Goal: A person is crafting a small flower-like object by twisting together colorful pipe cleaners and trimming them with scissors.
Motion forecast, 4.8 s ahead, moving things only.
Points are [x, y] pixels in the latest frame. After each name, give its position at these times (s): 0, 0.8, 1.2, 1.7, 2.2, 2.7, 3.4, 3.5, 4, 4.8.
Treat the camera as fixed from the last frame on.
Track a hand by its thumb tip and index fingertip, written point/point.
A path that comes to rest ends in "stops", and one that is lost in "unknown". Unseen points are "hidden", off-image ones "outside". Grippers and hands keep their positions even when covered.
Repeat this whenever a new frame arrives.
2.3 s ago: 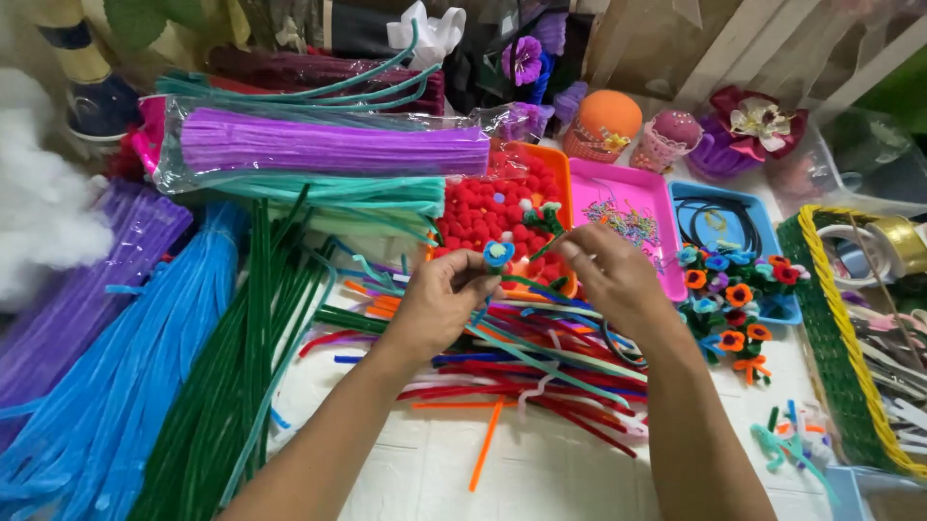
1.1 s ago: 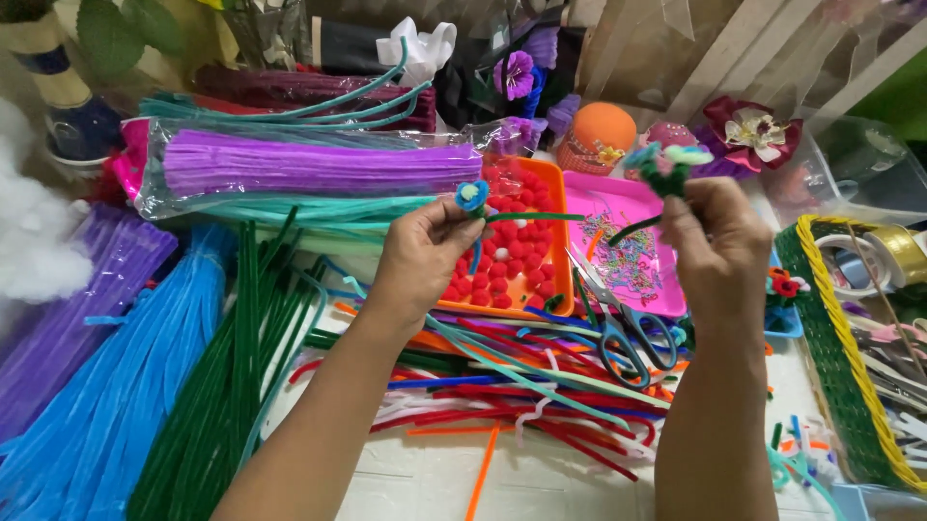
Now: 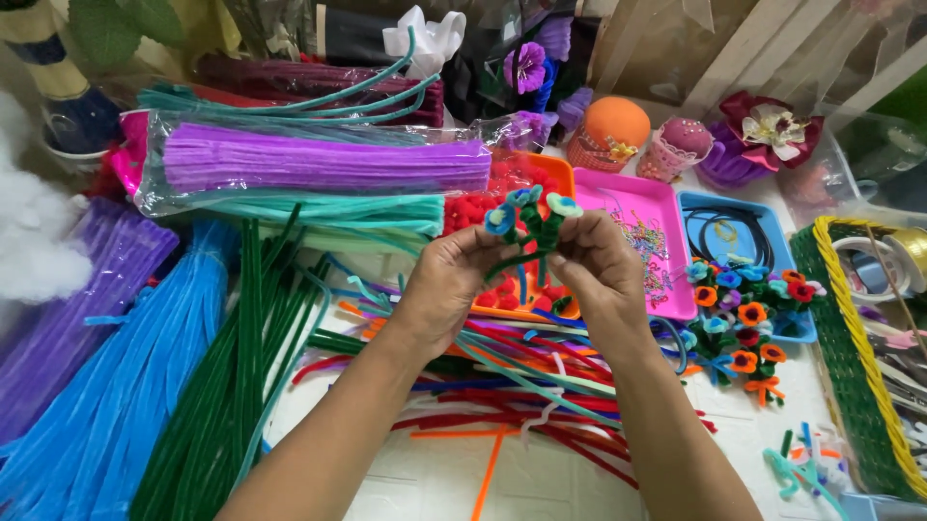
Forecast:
blue pipe cleaner flower: [498, 221] [479, 229] [453, 217] [476, 231] [477, 228] [467, 218] [493, 243] [500, 249] [550, 279] [549, 278]
small pipe cleaner bouquet: [543, 220] [521, 231] [616, 178] [513, 216] stops
scissors with blue-gray handles: [647, 330] [647, 330] [647, 330] [647, 330] [624, 322] [675, 297] [575, 346] stops
left hand: [517, 257]/[516, 238] [519, 257]/[512, 242] [483, 232]/[482, 216] [509, 252]/[506, 231] [503, 249]/[513, 228] [490, 239]/[501, 226] [517, 260]/[507, 253] [522, 266]/[513, 251] [533, 282]/[538, 264] [534, 286]/[538, 270]
right hand: [553, 259]/[559, 236] [541, 261]/[534, 248] [627, 213]/[630, 197] [635, 228]/[632, 219] [627, 348]/[651, 342] [678, 337]/[705, 325] [585, 381]/[562, 373] [577, 370]/[555, 364] [568, 350]/[547, 360] [561, 352]/[551, 364]

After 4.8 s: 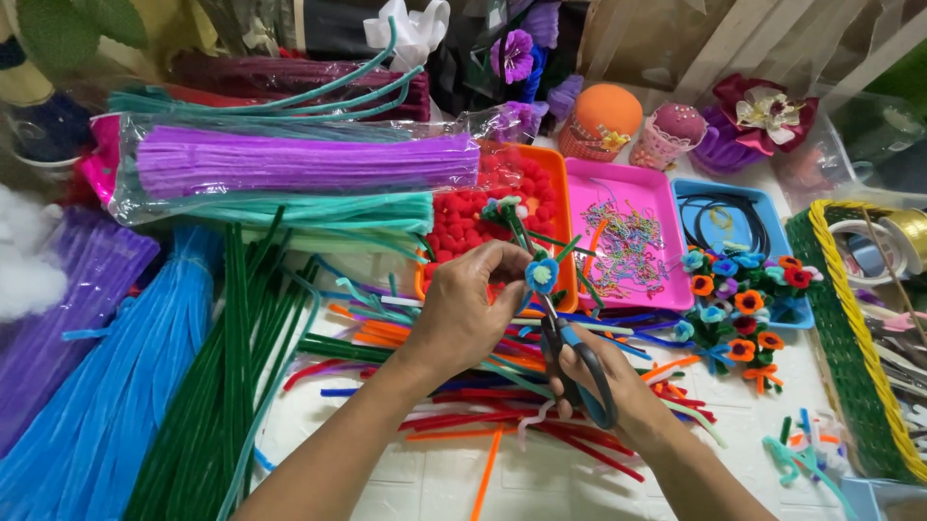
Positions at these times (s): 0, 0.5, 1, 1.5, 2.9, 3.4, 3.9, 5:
blue pipe cleaner flower: [542, 275] [539, 273] [506, 241] [494, 225] [512, 228] [512, 228] [505, 221] [467, 204]
small pipe cleaner bouquet: [505, 213] [505, 213] [505, 213] [505, 213] [505, 213] [505, 213] [495, 210] [647, 154]
scissors with blue-gray handles: [562, 344] [562, 345] [563, 348] [650, 323] stops
left hand: [526, 283]/[530, 267] [526, 284]/[528, 267] [511, 261]/[507, 242] [498, 256]/[495, 238] [498, 251]/[506, 229] [495, 249]/[502, 231] [493, 247]/[499, 227] [476, 237]/[477, 224]
right hand: [556, 349]/[547, 361] [553, 349]/[555, 361] [580, 362]/[553, 394] [654, 362]/[673, 359] unknown

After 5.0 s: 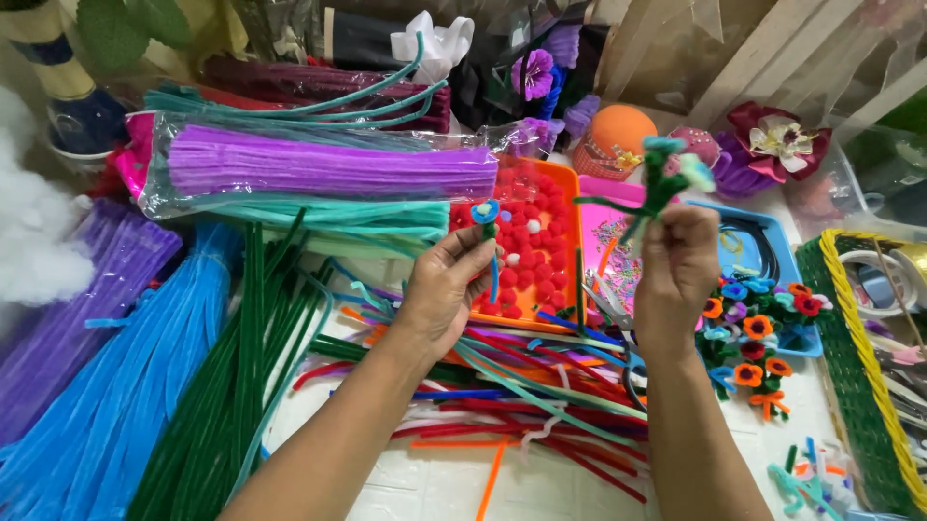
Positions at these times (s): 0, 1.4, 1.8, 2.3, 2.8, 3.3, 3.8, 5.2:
blue pipe cleaner flower: [485, 216] [536, 229] [553, 224] [547, 228] [553, 228] [552, 228] [562, 239] [553, 264]
small pipe cleaner bouquet: [666, 177] [561, 248] [573, 247] [560, 254] [561, 254] [564, 253] [573, 261] [546, 239]
left hand: [493, 249]/[493, 235] [541, 289]/[541, 259] [553, 297]/[558, 257] [538, 273]/[540, 258] [535, 271]/[535, 259] [541, 279]/[544, 264] [550, 285]/[553, 266] [546, 288]/[552, 277]
right hand: [659, 228]/[662, 225] [562, 272]/[544, 270] [569, 270]/[559, 279] [563, 275]/[549, 280] [561, 276]/[543, 273] [562, 282]/[556, 259] [574, 285]/[566, 260] [575, 278]/[566, 273]

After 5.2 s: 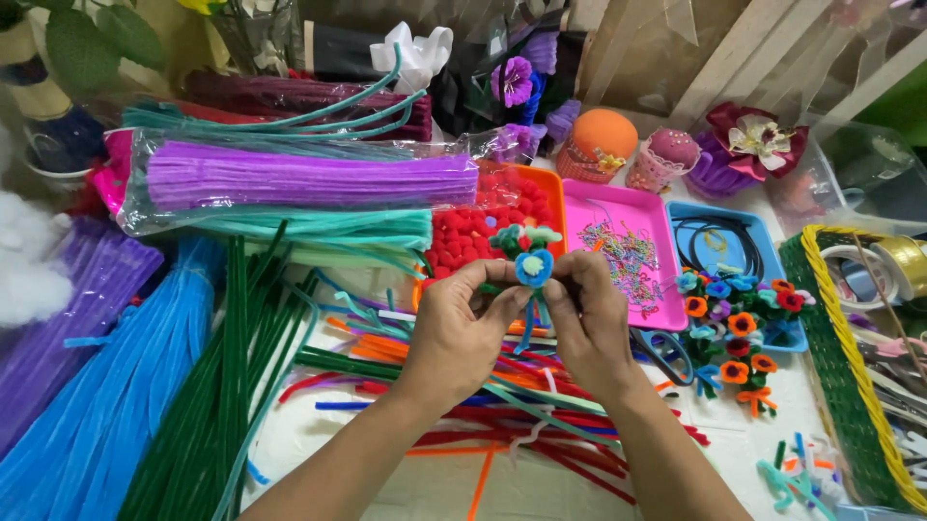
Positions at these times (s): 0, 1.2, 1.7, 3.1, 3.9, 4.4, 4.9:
blue pipe cleaner flower: [533, 268] [524, 266] [526, 289] [523, 282] [520, 312] [532, 273] [512, 272]
small pipe cleaner bouquet: [524, 243] [554, 258] [555, 260] [549, 256] [550, 287] [558, 258] [548, 268]
left hand: [526, 292]/[532, 281] [527, 288]/[529, 269] [526, 287]/[528, 275] [503, 282]/[509, 294] [518, 306]/[530, 303] [529, 292]/[535, 285] [545, 300]/[548, 288]
right hand: [556, 281]/[546, 277] [549, 288]/[543, 308] [552, 290]/[545, 315] [538, 295]/[538, 318] [557, 336]/[530, 331] [552, 308]/[533, 303] [537, 302]/[539, 316]

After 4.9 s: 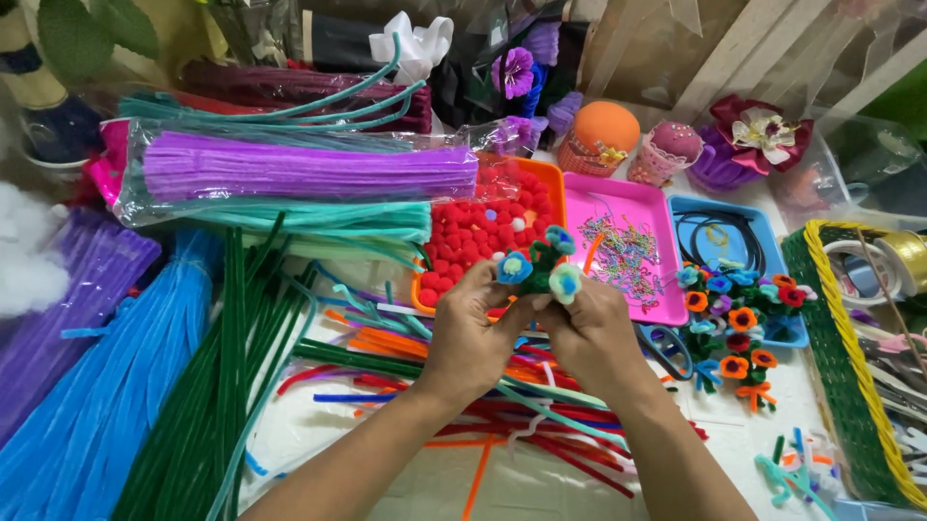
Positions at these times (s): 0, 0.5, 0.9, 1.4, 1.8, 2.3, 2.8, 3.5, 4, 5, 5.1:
blue pipe cleaner flower: [513, 268] [470, 234] [506, 257] [518, 246] [516, 248] [512, 238] [462, 215] [507, 232] [540, 262] [575, 275] [578, 272]
small pipe cleaner bouquet: [549, 263] [506, 231] [543, 257] [550, 260] [546, 249] [538, 246] [494, 220] [535, 246] [565, 285] [594, 301] [597, 298]
left hand: [546, 295]/[549, 284] [509, 257]/[517, 259] [528, 285]/[539, 275] [510, 273]/[518, 273] [510, 270]/[513, 275] [502, 269]/[506, 270] [482, 259]/[490, 273] [507, 274]/[511, 285] [546, 323]/[547, 328] [561, 335]/[560, 339] [560, 329]/[558, 329]
right hand: [538, 297]/[540, 312] [528, 283]/[511, 302] [552, 275]/[541, 283] [548, 284]/[538, 298] [546, 285]/[535, 282] [528, 289]/[519, 288] [528, 285]/[516, 269] [528, 288]/[494, 271] [553, 284]/[536, 279] [564, 314]/[549, 301] [549, 309]/[551, 301]

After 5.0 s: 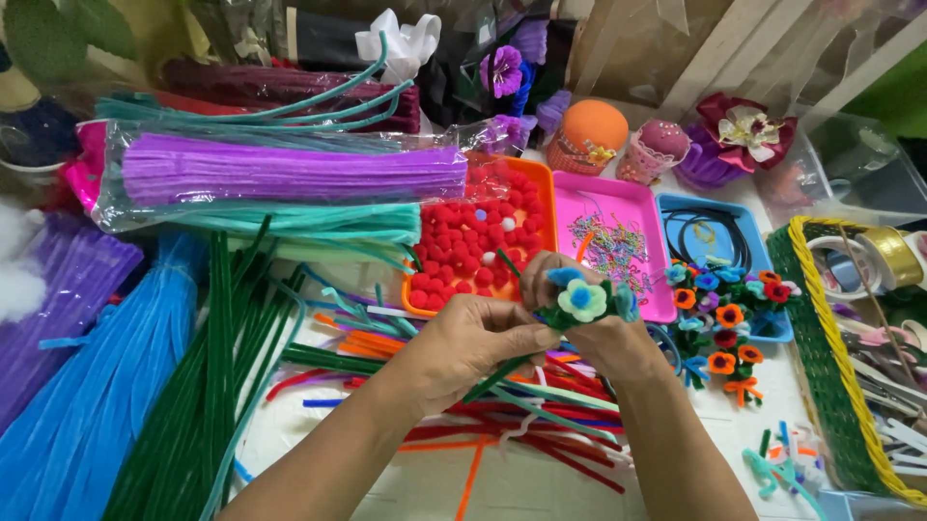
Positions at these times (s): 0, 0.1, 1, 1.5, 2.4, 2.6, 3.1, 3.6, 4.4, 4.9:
blue pipe cleaner flower: [565, 276] [567, 273] [534, 239] [510, 263] [515, 273] [498, 259] [547, 307] [543, 279] [523, 249] [547, 281]
small pipe cleaner bouquet: [584, 302] [586, 299] [550, 265] [543, 269] [548, 266] [534, 258] [545, 270] [525, 250] [492, 249] [511, 275]
left hand: [552, 337]/[551, 340] [550, 331]/[548, 330] [510, 283]/[509, 273] [519, 294]/[516, 277] [517, 295]/[521, 284] [516, 287]/[524, 281] [520, 295]/[531, 286] [519, 289]/[528, 273] [517, 286]/[512, 289] [509, 294]/[519, 288]
right hand: [554, 316]/[540, 303] [539, 311]/[541, 303] [518, 282]/[505, 288] [525, 294]/[503, 296] [526, 296]/[512, 296] [535, 287]/[520, 295] [536, 283]/[521, 262] [530, 286]/[517, 276] [518, 292]/[510, 293] [537, 295]/[534, 257]

